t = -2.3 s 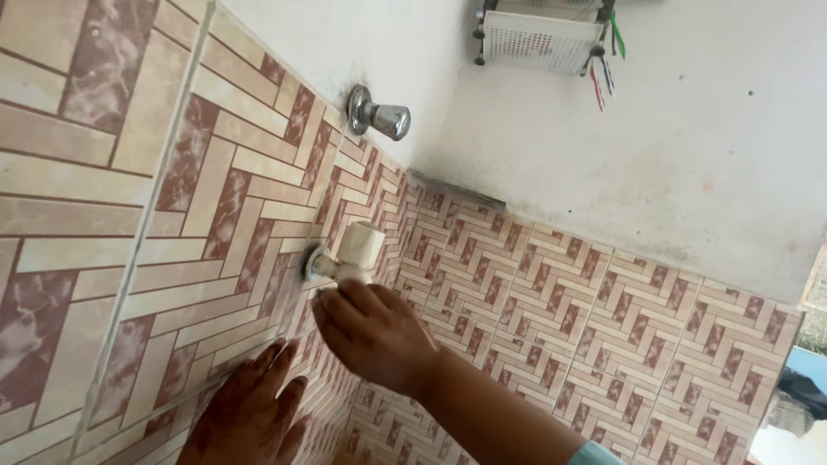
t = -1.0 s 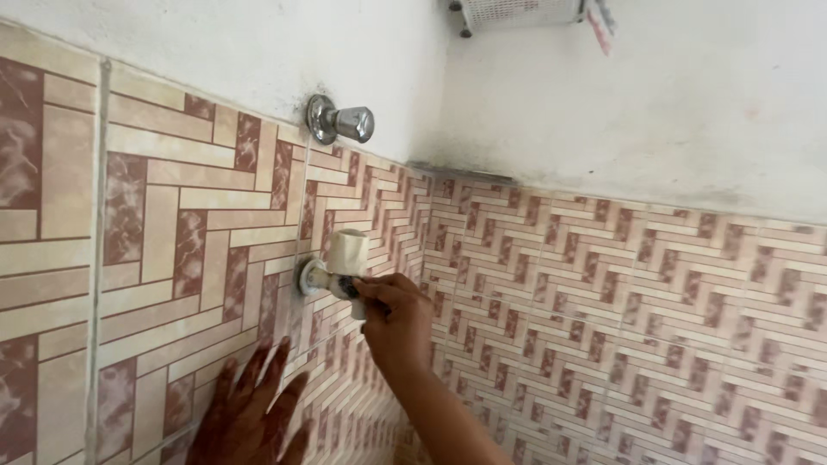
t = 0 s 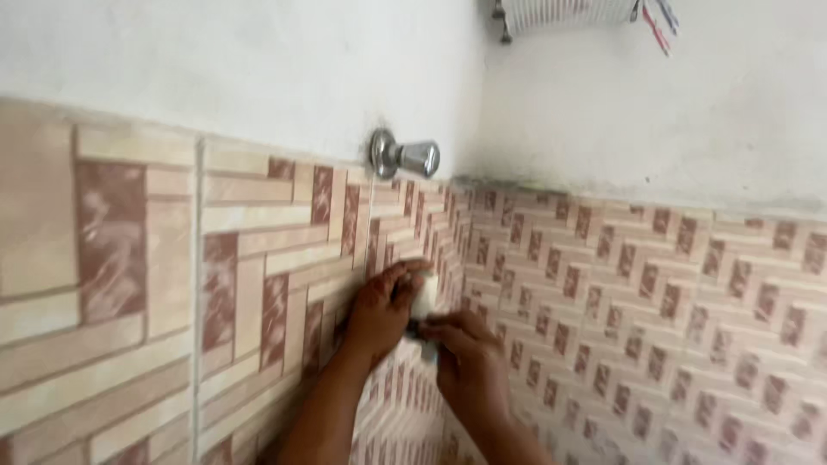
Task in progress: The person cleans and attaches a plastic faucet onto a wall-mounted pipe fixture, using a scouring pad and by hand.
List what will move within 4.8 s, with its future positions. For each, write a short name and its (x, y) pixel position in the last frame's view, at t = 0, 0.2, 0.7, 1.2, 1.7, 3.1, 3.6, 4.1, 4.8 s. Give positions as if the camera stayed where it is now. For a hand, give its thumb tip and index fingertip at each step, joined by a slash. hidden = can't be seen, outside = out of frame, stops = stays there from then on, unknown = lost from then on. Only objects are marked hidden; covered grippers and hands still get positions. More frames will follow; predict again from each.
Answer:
dark scouring pad: (417, 332) (432, 354) (429, 372) (423, 334) (423, 354) (423, 359) (421, 346) (404, 292) (409, 326)
left hand: (417, 286)/(423, 275) (413, 274)/(427, 263) (384, 416)/(374, 366) (396, 424)/(377, 366) outside/(388, 415) (399, 452)/(380, 400) (395, 451)/(373, 394) outside/(375, 412) (393, 464)/(377, 407)
right hand: (444, 335)/(432, 329) (444, 338)/(431, 328) (442, 355)/(431, 344) (423, 351)/(425, 334) (430, 346)/(418, 340) (436, 348)/(426, 349) (436, 334)/(427, 329) (414, 305)/(407, 295) (420, 337)/(408, 334)

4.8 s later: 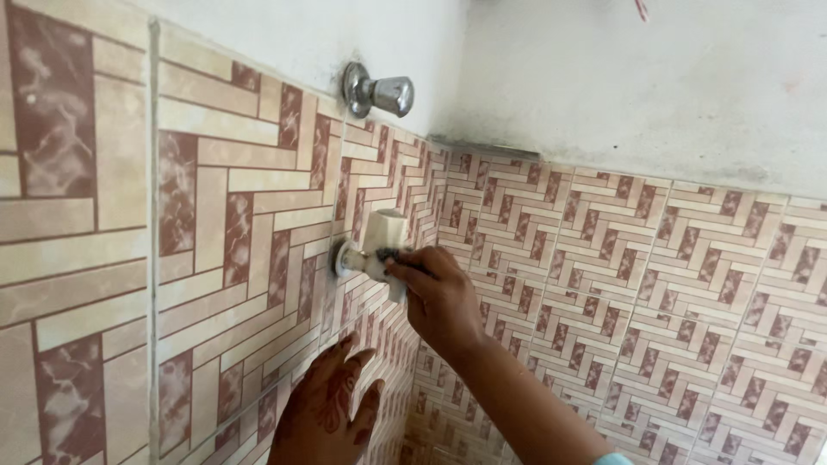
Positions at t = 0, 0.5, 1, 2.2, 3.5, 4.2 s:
dark scouring pad: (389, 257) hidden hidden hidden (421, 426) (408, 442)
white plastic faucet knob: (385, 231) hidden hidden (395, 240) (400, 245) hidden
left hand: (370, 389)/(355, 340) (369, 400)/(352, 351) (410, 243)/(428, 195) (411, 221)/(431, 215) (409, 294)/(378, 227) (388, 441)/(372, 425)
right hand: (399, 268)/(388, 264) (347, 230)/(357, 228) (363, 201)/(373, 220) (392, 300)/(417, 247) (415, 411)/(410, 415) (403, 438)/(397, 434)

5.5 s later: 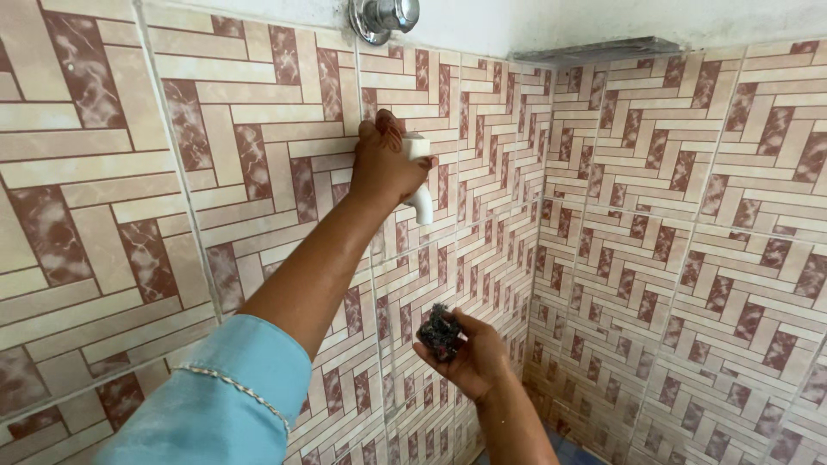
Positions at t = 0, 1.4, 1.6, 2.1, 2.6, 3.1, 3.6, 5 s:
dark scouring pad: (441, 333) (519, 413) (503, 411) (439, 424) (400, 456) (413, 446) (417, 445) (418, 441)
left hand: (434, 163)/(394, 126) (462, 241)/(454, 242) (438, 314)/(434, 323) (430, 373)/(436, 386) (417, 410)/(416, 430) (416, 407)/(422, 420) (415, 402)/(427, 417) (413, 398)/(429, 413)
right hand: (461, 314)/(442, 314) (521, 380)/(514, 381) (503, 382)/(495, 395) (438, 401)/(436, 407) (443, 379)/(438, 394) (442, 375)/(444, 388) (437, 383)/(434, 381) (446, 387)/(460, 393)

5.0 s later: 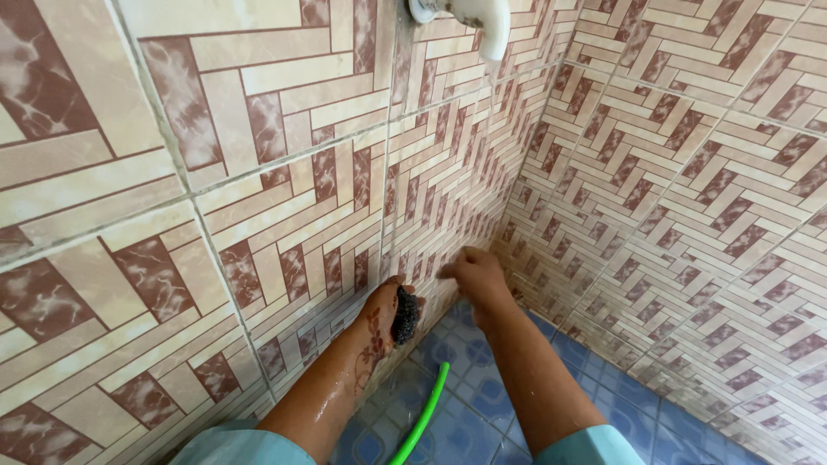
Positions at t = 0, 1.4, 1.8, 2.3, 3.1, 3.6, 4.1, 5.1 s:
dark scouring pad: (406, 315) (547, 315) (470, 288) (468, 267) (543, 256) hidden hidden hidden
left hand: (400, 275)/(416, 289) (445, 252)/(452, 264) (442, 143)/(427, 129) outside (423, 166)/(411, 146) (422, 171)/(419, 128) outside outside
right hand: (442, 264)/(454, 270) (536, 283)/(522, 284) (464, 261)/(451, 258) (475, 236)/(459, 245) (546, 177)/(527, 173) outside outside outside

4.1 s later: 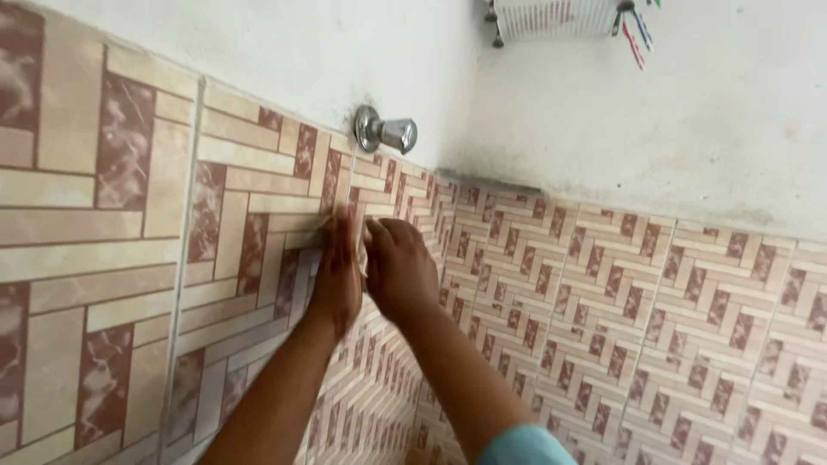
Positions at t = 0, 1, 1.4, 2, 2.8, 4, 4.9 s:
dark scouring pad: hidden hidden (396, 242) (432, 231) (409, 265) hidden (387, 266)
left hand: (346, 234)/(348, 213) (342, 188)/(399, 226) (355, 197)/(402, 243) (398, 225)/(391, 234) (382, 204)/(385, 220) (374, 239)/(376, 227) (368, 257)/(362, 241)
right hand: (367, 238)/(371, 227) (369, 222)/(375, 224) (392, 251)/(402, 224) (437, 241)/(433, 223) (396, 282)/(410, 256) (402, 236)/(396, 229) (377, 261)/(398, 234)

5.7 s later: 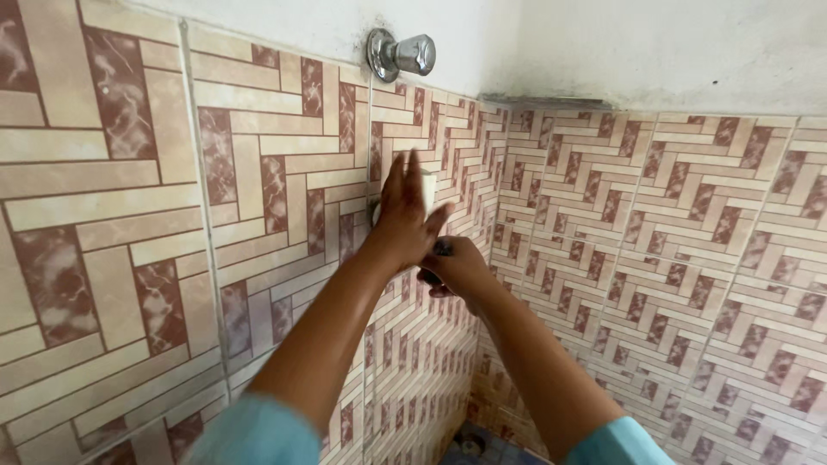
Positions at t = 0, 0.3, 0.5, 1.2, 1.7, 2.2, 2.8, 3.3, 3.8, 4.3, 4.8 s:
dark scouring pad: (435, 261) (420, 245) (416, 237) (457, 254) (445, 254) (430, 230) hidden hidden (467, 233) (396, 231) hidden
left hand: (441, 212)/(412, 166) (416, 304)/(386, 260) (414, 315)/(391, 274) (404, 325)/(383, 286) (398, 322)/(378, 283) (404, 343)/(384, 309) (402, 346)/(377, 305) (399, 345)/(376, 303) (395, 339)/(377, 297) (406, 352)/(393, 313) (406, 357)/(394, 318)
right hand: (414, 255)/(423, 264) (435, 221)/(420, 227) (424, 229)/(429, 208) (465, 223)/(445, 239) (433, 244)/(434, 248) (388, 246)/(375, 214) (419, 280)/(391, 269) (386, 283)/(361, 268) (461, 241)/(454, 226) (400, 258)/(392, 255) (393, 244)/(394, 252)

